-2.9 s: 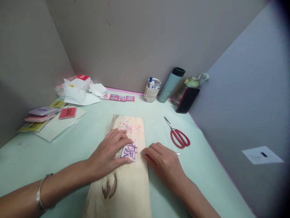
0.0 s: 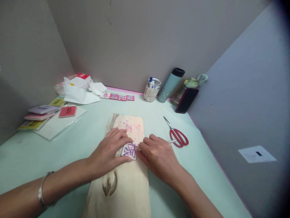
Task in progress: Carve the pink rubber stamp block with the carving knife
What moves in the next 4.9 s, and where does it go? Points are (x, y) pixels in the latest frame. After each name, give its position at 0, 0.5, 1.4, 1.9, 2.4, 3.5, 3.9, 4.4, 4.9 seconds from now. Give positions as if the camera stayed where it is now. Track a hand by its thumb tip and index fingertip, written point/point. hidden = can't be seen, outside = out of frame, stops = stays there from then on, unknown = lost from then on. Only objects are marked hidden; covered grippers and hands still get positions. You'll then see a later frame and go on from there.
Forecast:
silver carving knife: (156, 146) (156, 148) (160, 152) (159, 153) (159, 154) (165, 157) (170, 158) (155, 169) (162, 168)
right hand: (140, 148)/(144, 156) (139, 150)/(144, 155) (152, 152)/(151, 163) (150, 152)/(149, 161) (148, 153)/(147, 162) (161, 147)/(153, 144) (155, 149)/(150, 148) (140, 156)/(139, 157) (144, 154)/(142, 158)

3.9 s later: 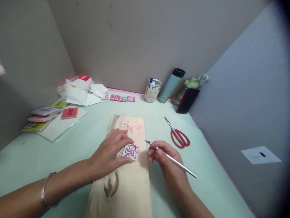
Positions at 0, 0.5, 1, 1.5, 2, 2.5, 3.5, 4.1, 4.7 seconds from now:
pink rubber stamp block with purple character: (130, 152) (128, 150) (129, 150) (129, 150) (129, 150) (129, 150) (129, 150) (118, 133) (113, 125)
silver carving knife: (171, 159) (156, 170) (163, 168) (159, 166) (158, 165) (156, 162) (156, 165) (168, 166) (119, 176)
left hand: (132, 157)/(135, 144) (130, 154)/(132, 143) (130, 154)/(131, 144) (130, 154)/(131, 144) (130, 154)/(131, 144) (131, 154)/(131, 144) (130, 154)/(131, 144) (113, 124)/(124, 129) (107, 116)/(119, 122)
right hand: (156, 150)/(151, 149) (141, 156)/(140, 158) (145, 154)/(143, 159) (143, 155)/(142, 160) (142, 154)/(141, 160) (141, 152)/(141, 160) (142, 153)/(141, 161) (153, 149)/(145, 148) (117, 171)/(108, 173)

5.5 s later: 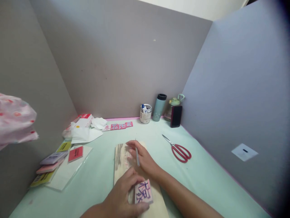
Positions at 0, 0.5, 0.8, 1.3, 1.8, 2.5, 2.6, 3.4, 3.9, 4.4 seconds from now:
silver carving knife: (137, 154) (144, 153) (140, 153) (169, 162) (162, 168) (158, 165) stops
left hand: (144, 207)/(146, 186) (144, 211)/(147, 190) (144, 211)/(148, 191) (143, 201)/(147, 184) (141, 202)/(147, 184) (140, 202)/(146, 183) (140, 201)/(146, 182) (141, 204)/(146, 184) stops
right hand: (130, 148)/(128, 144) (135, 145)/(133, 143) (132, 146)/(129, 146) (157, 152)/(153, 151) (153, 158)/(152, 156) (152, 158)/(155, 163) stops

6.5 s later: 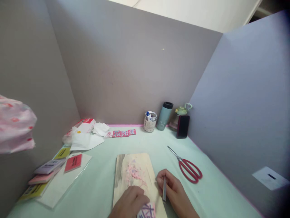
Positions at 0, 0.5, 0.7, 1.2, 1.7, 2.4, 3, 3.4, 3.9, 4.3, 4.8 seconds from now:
pink rubber stamp block with purple character: (147, 212) outside outside (143, 210) stops
silver carving knife: (164, 188) (165, 188) (173, 185) (183, 201) (180, 207) (184, 213) (174, 202) (179, 205) (181, 205) (185, 211) (182, 212)
left hand: outside/(149, 204) outside/(150, 206) outside/(151, 206) (142, 216)/(147, 195) stops
right hand: (156, 175)/(160, 184) (157, 175)/(159, 183) (164, 170)/(162, 175) (164, 191)/(158, 196) (161, 197)/(158, 200) (169, 193)/(160, 187) (166, 194)/(160, 180) (168, 193)/(162, 183) (167, 197)/(162, 198) (163, 202)/(169, 207) (162, 205)/(165, 209)

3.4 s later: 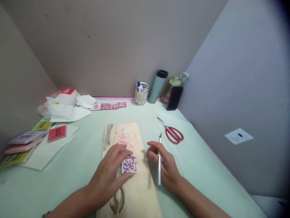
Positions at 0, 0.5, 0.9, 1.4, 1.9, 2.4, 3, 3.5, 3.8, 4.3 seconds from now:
silver carving knife: (159, 159) (161, 159) (164, 163) (161, 163) (163, 170) (163, 179) (163, 165) (161, 165) stops
right hand: (151, 152)/(147, 145) (150, 155)/(146, 155) (146, 159)/(151, 161) (145, 161)/(148, 163) (144, 165)/(147, 168) (145, 168)/(147, 172) (147, 163)/(149, 166) (146, 164)/(147, 166) (145, 165)/(148, 166) (145, 165)/(148, 168)

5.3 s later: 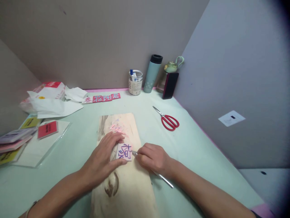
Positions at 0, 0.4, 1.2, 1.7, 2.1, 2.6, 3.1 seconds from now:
silver carving knife: (153, 170) (154, 166) (154, 147) (151, 149) stops
right hand: (140, 157)/(138, 162) (140, 155)/(134, 155) (147, 143)/(142, 139) (144, 148)/(140, 149) (144, 149)/(144, 151) stops

